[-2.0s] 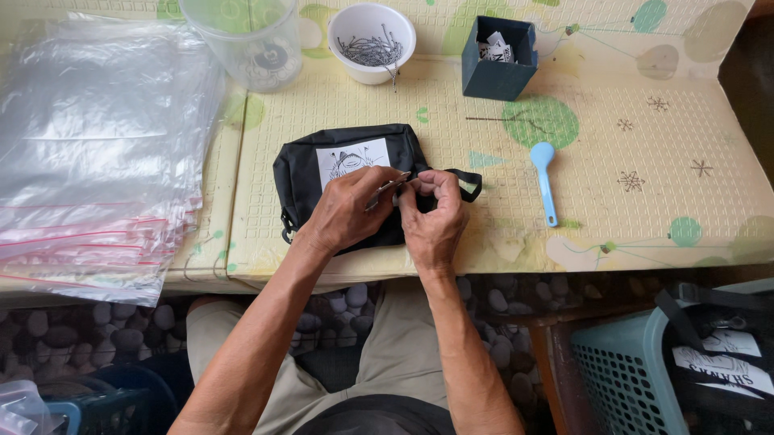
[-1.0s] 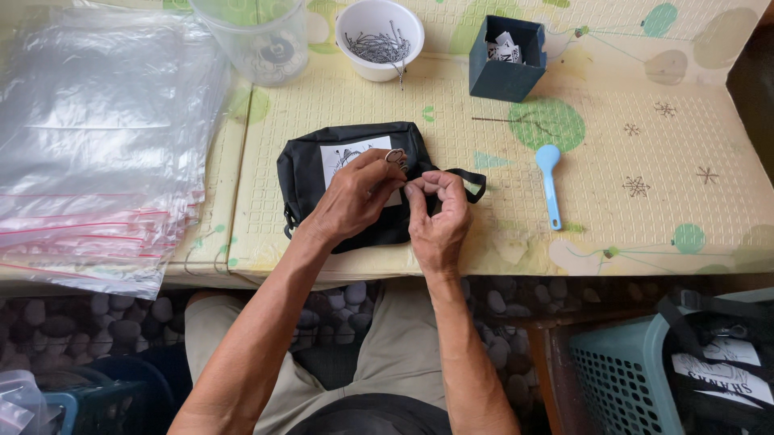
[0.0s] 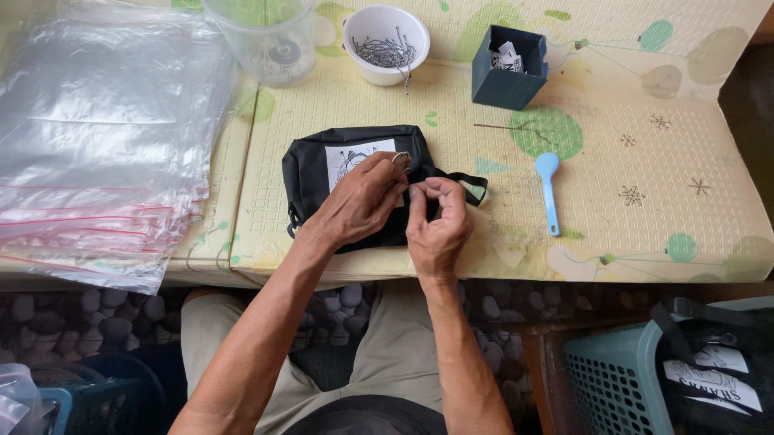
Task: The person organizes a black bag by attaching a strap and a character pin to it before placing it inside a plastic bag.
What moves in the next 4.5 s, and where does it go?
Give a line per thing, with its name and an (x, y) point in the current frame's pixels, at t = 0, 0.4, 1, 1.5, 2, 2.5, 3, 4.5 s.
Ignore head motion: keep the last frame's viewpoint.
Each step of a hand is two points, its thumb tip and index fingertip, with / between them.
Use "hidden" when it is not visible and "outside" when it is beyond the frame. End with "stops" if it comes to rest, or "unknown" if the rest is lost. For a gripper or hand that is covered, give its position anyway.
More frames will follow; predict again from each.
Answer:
black and white bear charm with chain: (400, 164) (397, 181) (396, 185) (394, 194) (399, 199) (399, 204) (410, 227) (412, 247)
left hand: (403, 187)/(401, 183) (393, 193)/(400, 159) (392, 202)/(405, 165) (399, 200)/(416, 174) (393, 183)/(408, 169) (403, 189)/(411, 164) (406, 199)/(417, 199) (420, 222)/(410, 225)
right hand: (414, 186)/(426, 183) (419, 186)/(433, 185) (420, 186)/(435, 186) (417, 187)/(430, 189) (414, 186)/(428, 191) (414, 189)/(428, 191) (436, 206)/(433, 200) (423, 221)/(422, 220)

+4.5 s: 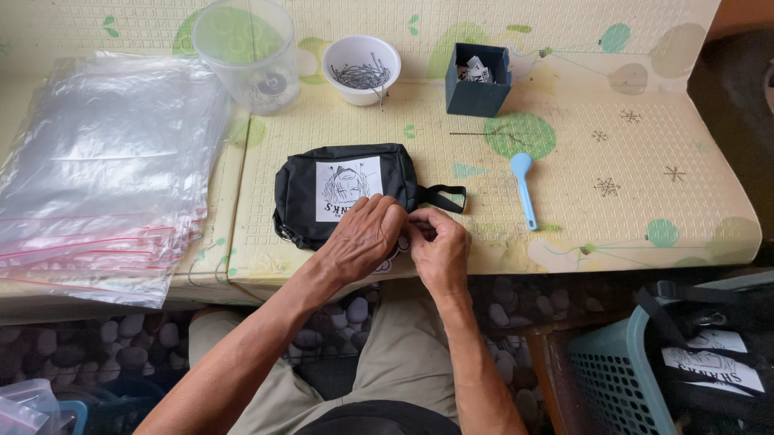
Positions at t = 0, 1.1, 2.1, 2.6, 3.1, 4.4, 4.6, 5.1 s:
black and white bear charm with chain: (394, 248) (382, 242) (380, 214) (387, 217) (395, 220) (396, 215) stops
left hand: (399, 224)/(391, 228) (397, 263)/(377, 200) (367, 223)/(386, 206) (389, 221)/(392, 219) (382, 218)/(390, 219) (389, 220)/(386, 224) (387, 221)/(388, 226) (391, 227)/(394, 225)
right hand: (404, 224)/(402, 222) (400, 229)/(399, 229) (399, 222)/(398, 222) (403, 220)/(400, 213) (419, 207)/(419, 202) (406, 209)/(410, 206) (406, 210)/(418, 205) (412, 213)/(417, 208)

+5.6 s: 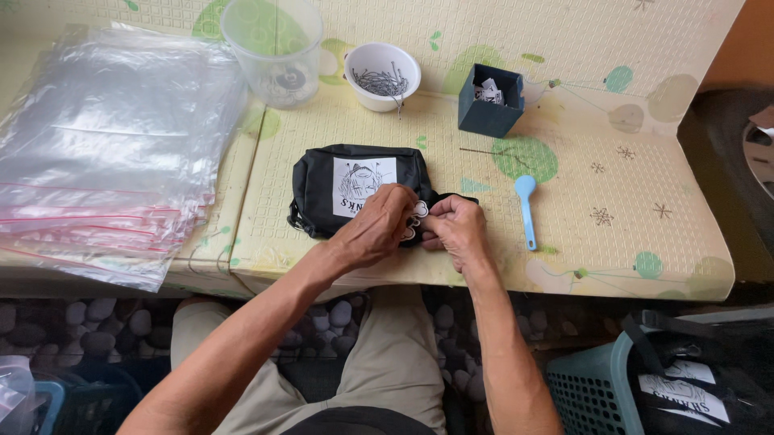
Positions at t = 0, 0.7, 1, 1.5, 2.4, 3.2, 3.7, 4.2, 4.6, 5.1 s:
right hand: (421, 218)/(428, 214) (424, 211)/(426, 208) (415, 228)/(431, 207) (419, 210)/(427, 201) (413, 207)/(430, 198) (422, 213)/(428, 201) (428, 222)/(435, 213) (423, 215)/(417, 217) (439, 215)/(433, 218) (430, 203)/(425, 206)

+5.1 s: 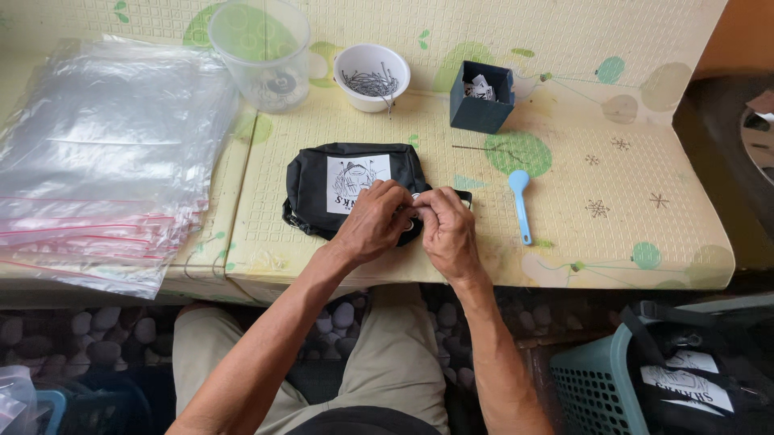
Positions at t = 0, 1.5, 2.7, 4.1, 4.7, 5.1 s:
right hand: (420, 201)/(416, 204) (415, 211)/(432, 200) (417, 214)/(425, 210) (413, 217)/(426, 211) (413, 214)/(423, 206) (414, 215)/(425, 203)

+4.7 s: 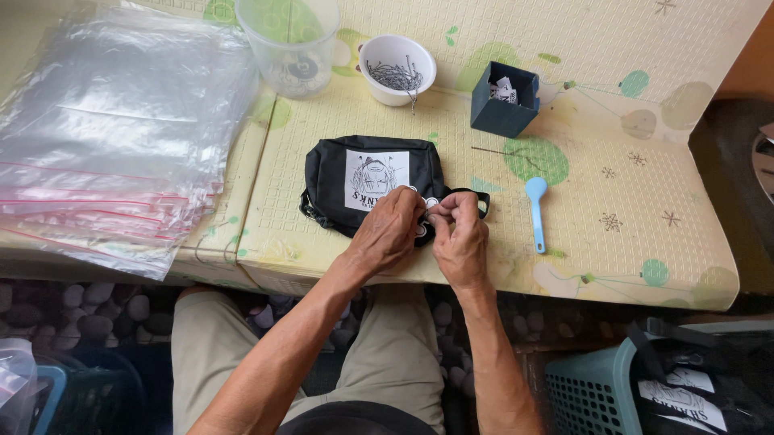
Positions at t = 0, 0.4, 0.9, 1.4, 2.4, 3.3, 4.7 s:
left hand: (418, 212)/(416, 210) (420, 213)/(418, 213) (421, 216)/(418, 201) (425, 219)/(420, 205) (425, 219)/(416, 212) (436, 230)/(440, 205) (430, 223)/(432, 217)
right hand: (431, 214)/(444, 207) (432, 215)/(444, 204) (432, 214)/(449, 206) (432, 213)/(449, 207) (437, 211)/(446, 206) (447, 212)/(448, 211) (433, 222)/(431, 221)

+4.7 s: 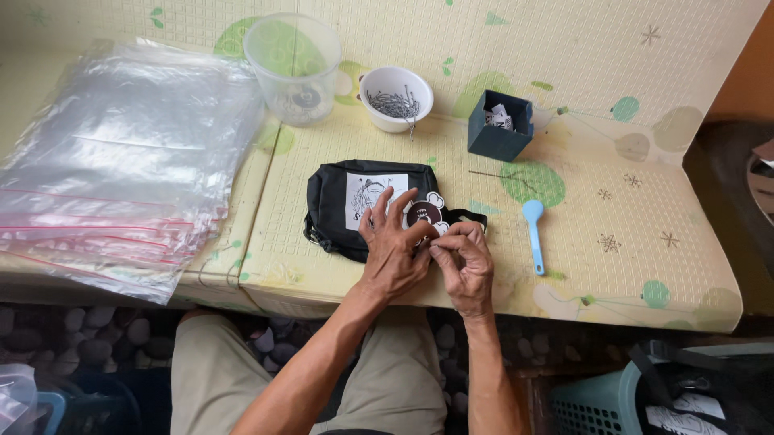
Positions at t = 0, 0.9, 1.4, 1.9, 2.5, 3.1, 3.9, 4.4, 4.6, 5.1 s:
black and white bear charm with chain: (424, 217) (400, 215) stops
left hand: (430, 245)/(432, 240) (406, 241)/(406, 234) (406, 245)/(408, 237) (409, 239)/(409, 233) stops
right hand: (433, 244)/(431, 243) (410, 236)/(406, 239) (408, 241)/(410, 241) (408, 238)/(415, 236) (417, 237)/(419, 241) (419, 236)/(420, 238) (420, 237)/(423, 244) (420, 234)/(434, 232) (426, 233)/(437, 232) (426, 251)/(430, 240)

